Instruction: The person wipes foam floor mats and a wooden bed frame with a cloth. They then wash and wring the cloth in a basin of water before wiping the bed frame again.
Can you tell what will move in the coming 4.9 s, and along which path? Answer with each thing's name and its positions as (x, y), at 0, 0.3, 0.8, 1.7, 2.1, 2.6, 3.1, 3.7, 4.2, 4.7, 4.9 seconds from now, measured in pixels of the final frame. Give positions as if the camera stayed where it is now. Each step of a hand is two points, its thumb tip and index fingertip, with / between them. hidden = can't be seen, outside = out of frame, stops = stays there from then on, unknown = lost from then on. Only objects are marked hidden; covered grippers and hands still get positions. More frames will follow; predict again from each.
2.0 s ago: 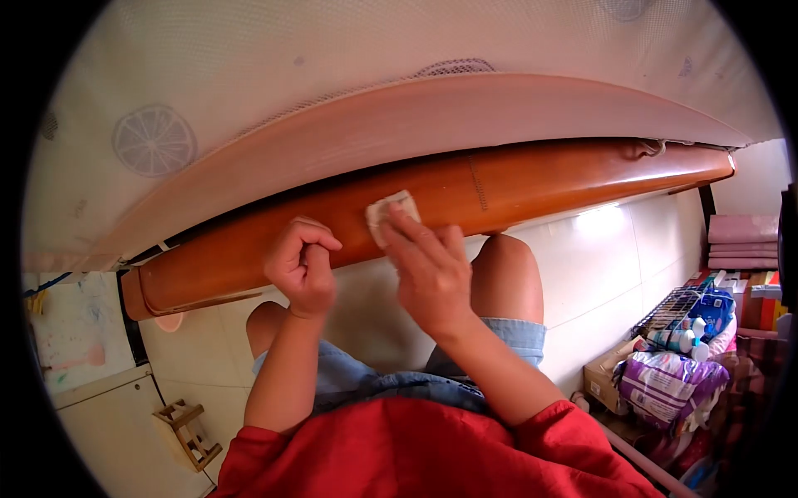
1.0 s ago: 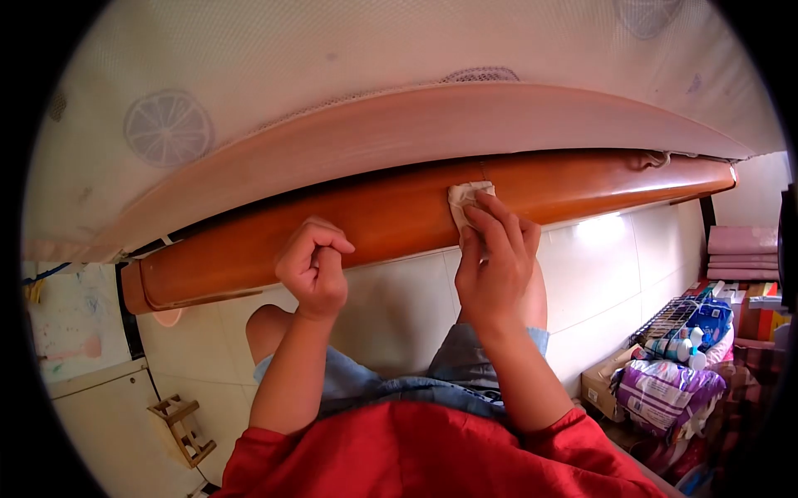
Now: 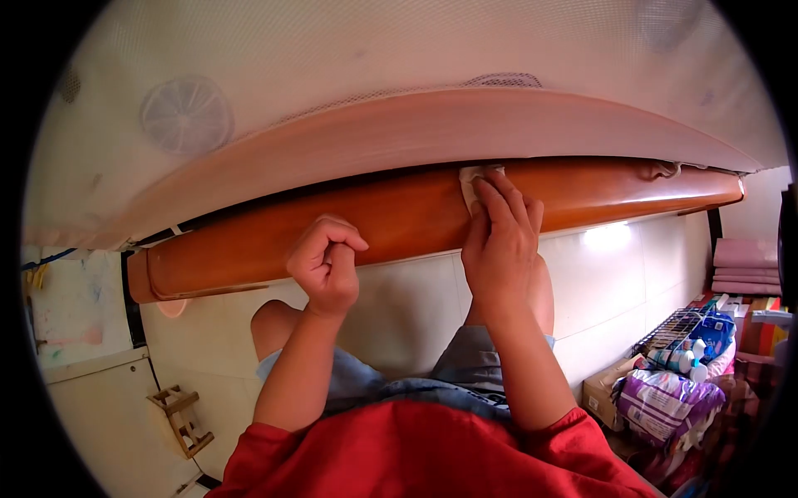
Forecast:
small off-white cloth: (481, 186) (458, 185) (381, 198) (371, 246) (360, 219) (398, 193) (330, 208) (385, 199) (343, 197) (477, 181) (469, 181)
left hand: (342, 240)/(355, 245) (314, 242)/(326, 249) (300, 244)/(308, 254) (344, 237)/(336, 224) (345, 219)/(332, 205) (302, 239)/(321, 236) (300, 239)/(314, 245) (359, 265)/(371, 275) (330, 239)/(341, 214) (511, 249)/(515, 212) (491, 254)/(497, 221)
right hand: (486, 214)/(482, 182) (459, 208)/(450, 184) (376, 230)/(374, 194) (396, 262)/(395, 230) (387, 258)/(370, 229) (389, 238)/(396, 190) (361, 265)/(325, 221) (393, 246)/(387, 193) (348, 253)/(343, 206) (461, 245)/(474, 186) (445, 243)/(458, 188)

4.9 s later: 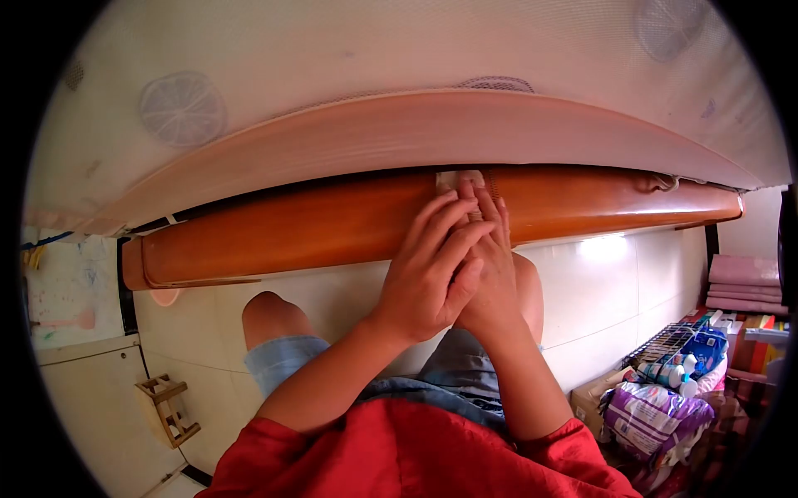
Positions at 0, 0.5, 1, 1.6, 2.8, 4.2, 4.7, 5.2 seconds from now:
small off-white cloth: (459, 186) (296, 206) (428, 199) (451, 208) (449, 226) (523, 237) (541, 230) (542, 227)
left hand: (477, 259)/(485, 226) (311, 272)/(318, 240) (443, 278)/(455, 247) (346, 293)/(351, 301) (412, 238)/(424, 248) (421, 244)/(432, 251) (426, 240)/(440, 246) (443, 236)/(457, 243)
right hand: (432, 246)/(448, 191) (295, 273)/(293, 222) (429, 258)/(425, 205) (455, 259)/(443, 206) (460, 266)/(446, 231) (495, 256)/(524, 230) (522, 249)/(546, 226) (527, 250)/(546, 223)

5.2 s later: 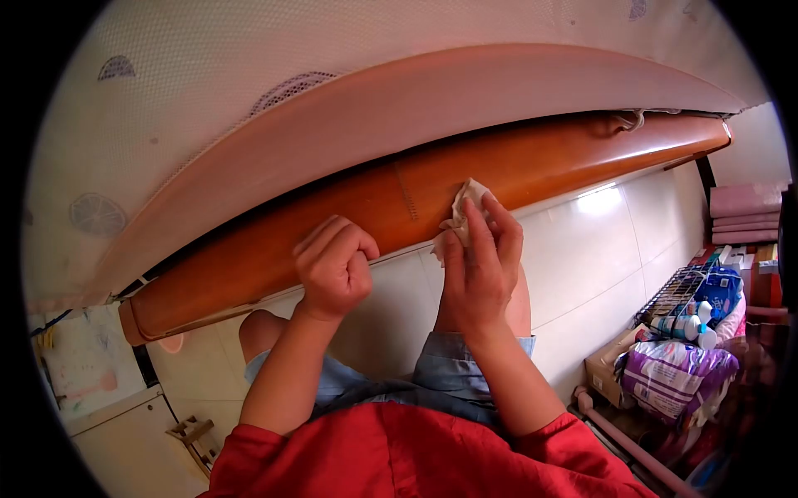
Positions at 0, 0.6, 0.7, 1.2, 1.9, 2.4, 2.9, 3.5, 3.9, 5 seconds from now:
small off-white cloth: (466, 209) (453, 209) (470, 202) (472, 191) (437, 198) (426, 193) (445, 184) (445, 171) (455, 165) (372, 187)
left hand: (349, 246)/(362, 252) (369, 245)/(411, 207) (369, 248)/(411, 208) (367, 247)/(406, 205) (358, 247)/(379, 232) (360, 248)/(375, 242) (360, 248)/(376, 244) (343, 223)/(365, 202) (338, 227)/(351, 203) (322, 221)/(326, 218)
right hand: (456, 238)/(468, 204) (455, 241)/(461, 200) (465, 237)/(471, 196) (464, 226)/(472, 187) (441, 227)/(444, 191) (429, 225)/(430, 193) (460, 209)/(460, 178) (451, 206)/(446, 168) (468, 185)/(464, 148) (383, 218)/(369, 194)

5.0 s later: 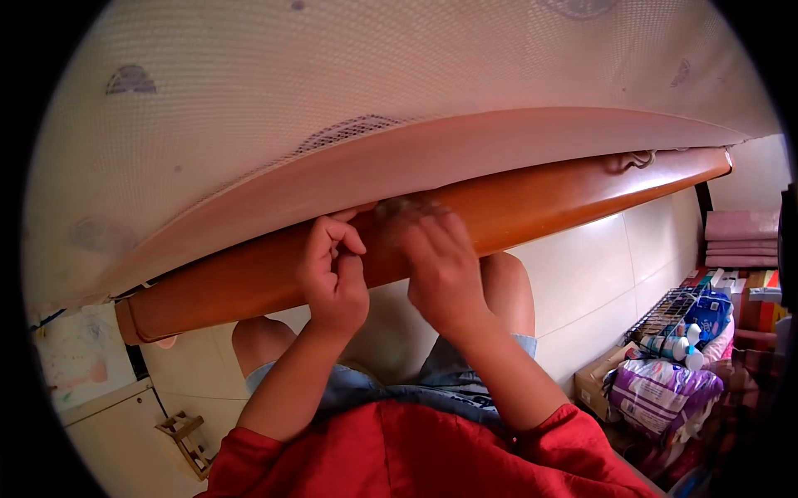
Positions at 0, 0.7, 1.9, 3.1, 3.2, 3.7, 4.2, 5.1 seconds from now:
small off-white cloth: (401, 215) (463, 255) (543, 248) (469, 255) (514, 241) (506, 226) (506, 207) (485, 189)
left hand: (348, 246)/(356, 245) (361, 249)/(376, 239) (420, 261)/(442, 253) (407, 247)/(430, 256) (409, 250)/(430, 256) (406, 251)/(427, 257) (404, 252)/(427, 258) (401, 256)/(424, 265)
right hand: (410, 247)/(399, 224) (469, 269)/(469, 237) (539, 259)/(558, 240) (474, 277)/(483, 244) (515, 265)/(528, 232) (511, 254)/(522, 223) (516, 232)/(520, 199) (490, 208)/(488, 186)

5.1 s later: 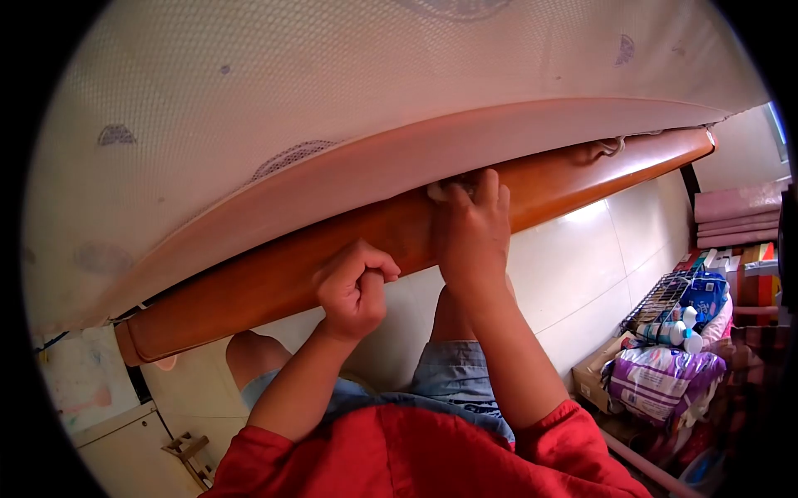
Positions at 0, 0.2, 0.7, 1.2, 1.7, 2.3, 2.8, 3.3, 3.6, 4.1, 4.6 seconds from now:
small off-white cloth: (446, 193) (400, 211) (446, 197) (292, 282) (217, 309) (213, 289) (189, 410) (148, 381) (151, 348) (151, 348) (146, 386)
pink plastic basin: (166, 361) (166, 361) (166, 361) (166, 361) (166, 361) (166, 361) (166, 361) (166, 361) (166, 361) (164, 335) (172, 375)
left hand: (366, 263)/(387, 270) (365, 265)/(385, 271) (356, 264)/(377, 271) (207, 314)/(212, 309) (199, 309)/(193, 310) (195, 299)/(190, 294) (188, 413)/(200, 406) (147, 391)/(154, 390) (162, 370)/(168, 371) (176, 353)/(181, 351) (191, 407)/(196, 404)
right hand: (453, 211)/(448, 190) (410, 235)/(405, 218) (460, 218)/(449, 190) (298, 273)/(279, 274) (190, 301)/(204, 310) (236, 275)/(233, 267) (186, 410)/(190, 403) (144, 382)/(148, 378) (153, 348)/(161, 344) (174, 334)/(180, 332) (191, 389)/(197, 380)

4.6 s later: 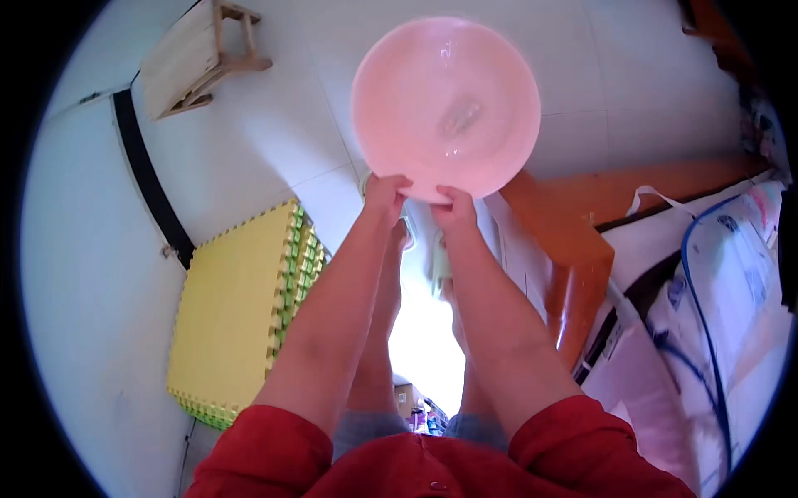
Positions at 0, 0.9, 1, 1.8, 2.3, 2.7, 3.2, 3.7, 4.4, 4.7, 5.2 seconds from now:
small off-white cloth: (460, 117) (409, 351) (415, 349) (423, 327) (421, 337) (429, 314) (427, 318) (417, 322) (419, 317) (413, 324) (421, 330)
pink plastic basin: (445, 110) (409, 324) (412, 324) (420, 298) stops
left hand: (408, 183)/(398, 160) (404, 362)/(400, 349) (407, 360)/(403, 348) (407, 331)/(403, 320) (417, 320)/(416, 316) (428, 290)/(426, 283) (416, 289)/(416, 286) (408, 290)/(410, 286) (410, 291)/(402, 283) (410, 284)/(415, 281) (418, 300)/(419, 300)
right hand: (439, 185)/(444, 175) (423, 356)/(427, 343) (425, 355)/(429, 342) (431, 334)/(431, 327) (440, 323)/(436, 320) (428, 290)/(428, 285) (434, 289)/(442, 283) (418, 294)/(422, 288) (425, 290)/(428, 284) (412, 293)/(415, 286) (426, 286)/(429, 286)

